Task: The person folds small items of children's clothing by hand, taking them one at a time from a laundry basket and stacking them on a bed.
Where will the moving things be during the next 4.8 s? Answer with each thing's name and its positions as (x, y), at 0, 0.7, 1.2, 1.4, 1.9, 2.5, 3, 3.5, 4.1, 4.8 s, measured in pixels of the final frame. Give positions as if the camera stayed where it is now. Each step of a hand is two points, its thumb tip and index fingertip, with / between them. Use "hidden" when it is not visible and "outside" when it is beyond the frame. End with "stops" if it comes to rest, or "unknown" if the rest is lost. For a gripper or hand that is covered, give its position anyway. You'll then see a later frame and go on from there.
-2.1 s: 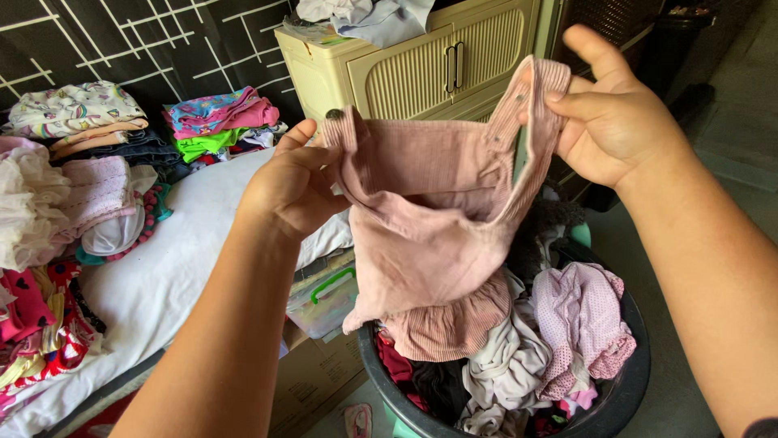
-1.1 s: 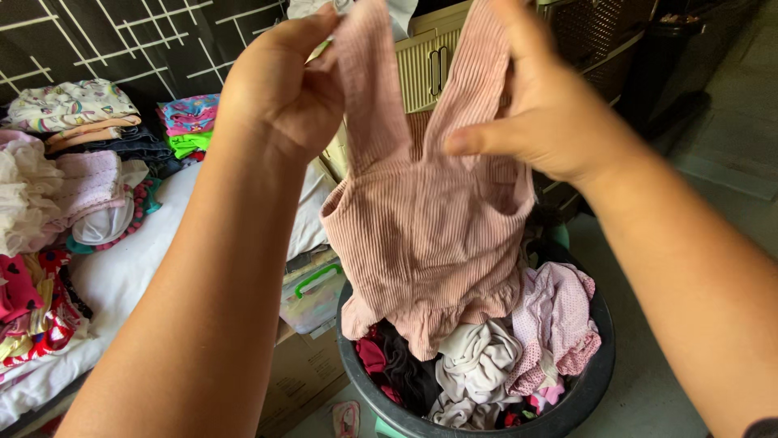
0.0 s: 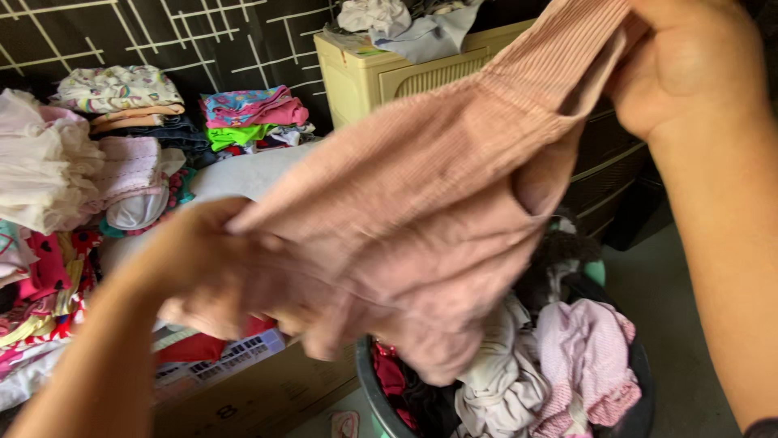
pink corduroy pinafore dress: (407, 225) (198, 178) (192, 200) (187, 186) (222, 187) (214, 187) (204, 187) (198, 193) (198, 196) (197, 181)
left hand: (265, 250)/(271, 234) (100, 88)/(107, 70) (147, 141)/(140, 122) (174, 230)/(158, 225) (182, 265)/(193, 235) (184, 274)/(173, 242) (175, 265)/(146, 250) (147, 268)/(138, 265) (207, 297)/(176, 252) (121, 190)/(123, 179)
right hand: outside (360, 118)/(359, 122) (297, 175)/(291, 165) (280, 194)/(263, 183) (298, 139)/(310, 145) (297, 178)/(321, 185) (288, 198)/(298, 185) (289, 214)/(287, 211) (293, 217)/(271, 208) (296, 161)/(300, 167)

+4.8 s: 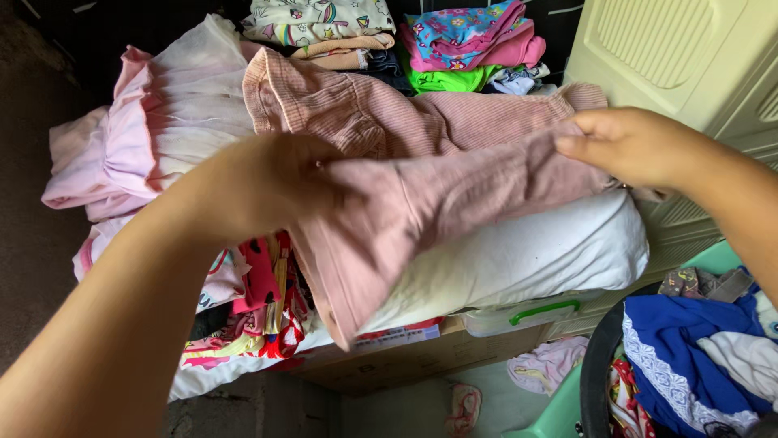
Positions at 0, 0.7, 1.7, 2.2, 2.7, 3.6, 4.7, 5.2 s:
pink corduroy pinafore dress: (419, 176) (435, 172) (463, 181) (455, 187) (450, 186) (444, 195) (495, 214) (472, 215)
left hand: (341, 206)/(336, 178) (484, 251)/(478, 189) (461, 224)/(451, 173) (446, 220)/(423, 180) (444, 218)/(429, 217) (325, 109)/(329, 95) (514, 240)/(482, 169) (450, 246)/(429, 189)
right hand: (556, 152)/(550, 157) (534, 183)/(542, 177) (502, 109)/(486, 109) (503, 129)/(517, 97) (540, 172)/(543, 171) (497, 120)/(489, 102) (577, 173)/(553, 157) (597, 137)/(598, 117)

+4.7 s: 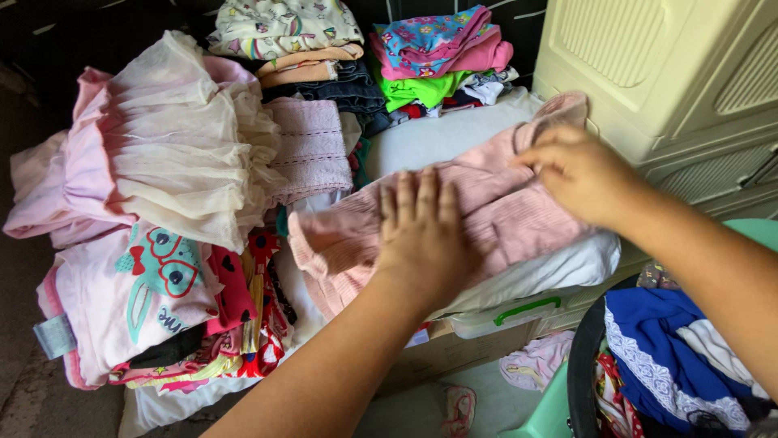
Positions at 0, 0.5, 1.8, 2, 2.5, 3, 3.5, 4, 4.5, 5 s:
pink corduroy pinafore dress: (468, 213) (447, 214) (439, 214) (437, 218) (423, 217) (424, 231) (436, 212) (506, 150) (532, 176) (493, 187)
left hand: (485, 239)/(452, 169) (424, 246)/(400, 190) (412, 252)/(388, 195) (414, 252)/(390, 196) (411, 250)/(386, 194) (397, 382)/(392, 391) (388, 318)/(380, 293) (341, 223)/(332, 181) (479, 201)/(445, 151) (471, 222)/(442, 168)
right hand: (546, 169)/(523, 154) (566, 133)/(566, 113) (645, 161)/(627, 139) (617, 160)/(612, 145) (542, 177)/(560, 124) (405, 295)/(389, 210) (393, 292)/(379, 216) (464, 181)/(442, 144) (529, 190)/(507, 179) (495, 212)/(499, 154)

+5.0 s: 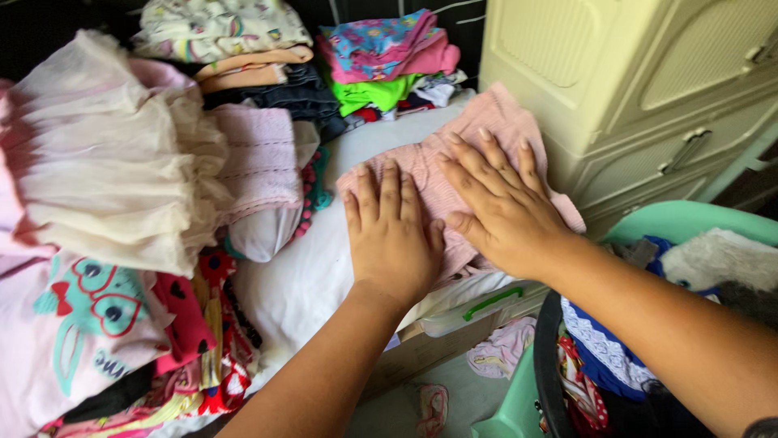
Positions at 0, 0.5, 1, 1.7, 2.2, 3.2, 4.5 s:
pink corduroy pinafore dress: (456, 189) (437, 208) (471, 171) (432, 179) (258, 112) (25, 148) outside
left hand: (438, 225)/(403, 173) (404, 227)/(324, 183) (432, 162)/(383, 116) (352, 131)/(369, 141) (96, 62)/(105, 68) outside outside
right hand: (460, 213)/(458, 155) (448, 219)/(447, 162) (466, 216)/(469, 135) (598, 100)/(492, 118) (374, 37)/outside outside (165, 210)/outside

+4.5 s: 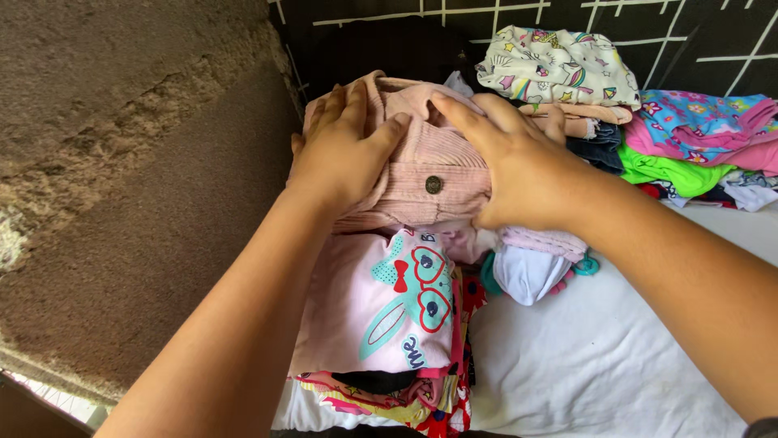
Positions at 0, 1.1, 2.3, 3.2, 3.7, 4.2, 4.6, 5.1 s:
pink corduroy pinafore dress: (407, 158) (464, 169) (445, 168) (551, 257) stops
folded lilac smocked garment: (541, 240) (562, 202) (565, 189) (589, 200) (553, 207) stops
left hand: (397, 123)/(355, 81) (479, 280)/(422, 154) (470, 270)/(426, 157) (467, 229)/(428, 159) (713, 372)/(685, 298) outside outside outside
right hand: (481, 232)/(441, 97) (570, 192)/(562, 210) (566, 199)/(570, 192) (547, 216)/(556, 150) (725, 383)/(744, 288) outside unknown

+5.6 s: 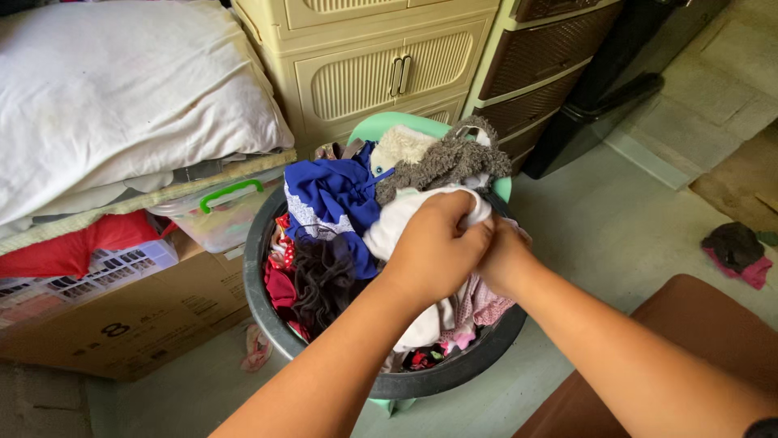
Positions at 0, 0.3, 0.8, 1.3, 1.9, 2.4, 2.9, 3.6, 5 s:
off-white garment: (419, 243) (460, 255) (412, 318) (412, 318) (412, 318) (412, 318) (412, 318) (412, 318) hidden
blue garment with white lace: (331, 204) (313, 191) (401, 188) (509, 78) (209, 261) stops
black skirt with white lace: (326, 282) (326, 282) (326, 282) (421, 206) (303, 201) (303, 212) (308, 210) (208, 98) (50, 52)
left hand: (471, 223)/(463, 220) (370, 239)/(337, 199) (444, 204)/(428, 180) (416, 221)/(386, 169) (219, 84)/(264, 114) (218, 150)/(245, 177) (236, 125)/(252, 167) (101, 4)/(141, 16) outside
right hand: (445, 234)/(445, 198) (493, 190)/(483, 182) (425, 251)/(434, 182) (476, 114)/(485, 59) (356, 214)/(356, 151) (297, 129)/(288, 97) (300, 110)/(313, 117) outside outside

